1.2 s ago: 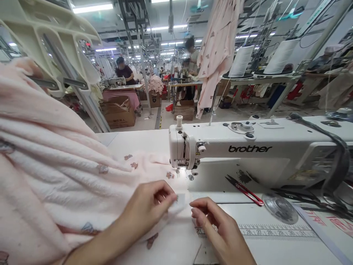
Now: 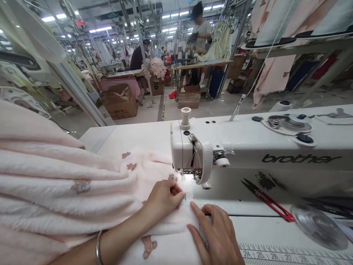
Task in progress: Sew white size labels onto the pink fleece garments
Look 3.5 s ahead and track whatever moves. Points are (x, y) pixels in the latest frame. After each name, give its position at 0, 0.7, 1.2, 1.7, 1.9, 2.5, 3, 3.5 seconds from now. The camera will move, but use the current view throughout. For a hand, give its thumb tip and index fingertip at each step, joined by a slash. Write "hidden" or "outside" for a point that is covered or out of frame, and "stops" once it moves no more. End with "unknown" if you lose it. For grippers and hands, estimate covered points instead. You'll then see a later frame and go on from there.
white size label: (186, 197) (186, 196) (187, 200) (187, 199) (187, 199) (181, 182) (181, 181) (181, 178)
pink fleece garment: (88, 193) (89, 192) (86, 192) (86, 192) (88, 192) (91, 185) (90, 185) (92, 182)
left hand: (184, 194)/(182, 198) (184, 194)/(182, 198) (178, 226)/(188, 206) (172, 218)/(189, 206) (170, 216)/(188, 204) (170, 200)/(182, 188) (168, 198)/(181, 187) (170, 189)/(181, 181)
right hand: (193, 224)/(193, 204) (193, 225)/(192, 205) (194, 225)/(193, 205) (200, 214)/(195, 199) unknown

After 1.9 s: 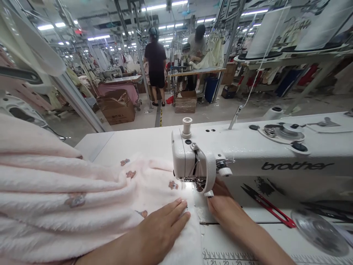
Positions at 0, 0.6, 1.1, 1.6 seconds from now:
white size label: (189, 208) (182, 189) (181, 188) (182, 185)
pink fleece garment: (85, 205) (88, 196) (87, 196) (90, 194)
left hand: (172, 227)/(190, 214) (171, 209)/(183, 196) (169, 207)/(182, 195) (171, 198)/(181, 189)

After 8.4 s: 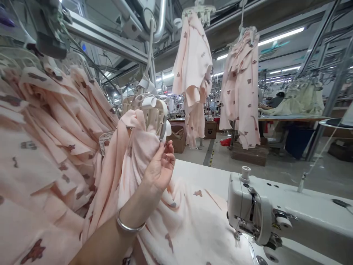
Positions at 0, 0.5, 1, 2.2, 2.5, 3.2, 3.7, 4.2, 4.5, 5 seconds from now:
white size label: hidden (232, 250) outside (234, 253) outside outside outside outside outside (236, 253)
pink fleece garment: (163, 202) (163, 202) (163, 202) (157, 196) (158, 197) (158, 197) (158, 195) (158, 195) (159, 195) (156, 188)
left hand: (163, 145)/(166, 143) (232, 258)/outside outside (228, 242)/(227, 245) (239, 264)/outside outside outside outside outside (207, 249)/(233, 256)

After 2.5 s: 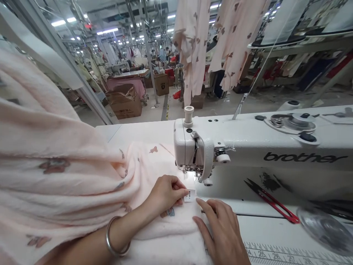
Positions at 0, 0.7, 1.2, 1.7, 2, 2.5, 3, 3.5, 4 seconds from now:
white size label: (190, 196) (190, 196) (189, 196) (191, 195) (192, 196) (185, 184) (182, 179) (183, 178) (182, 174)
pink fleece garment: (85, 188) (85, 187) (80, 187) (83, 186) (84, 184) (86, 173) (87, 173) (89, 173) (90, 171)
left hand: (187, 191)/(184, 193) (188, 192)/(186, 196) (180, 208)/(189, 200) (173, 214)/(194, 201) (175, 215)/(195, 201) (163, 194)/(183, 187) (169, 191)/(184, 183) (170, 189)/(185, 182) (167, 182)/(183, 177)
right hand: (198, 217)/(198, 201) (200, 216)/(197, 203) (199, 218)/(196, 203) (200, 217)/(197, 203) (201, 217)/(199, 202) (208, 175)/(200, 175) (208, 205)/(187, 182) (212, 209)/(187, 182) (195, 203)/(189, 183)

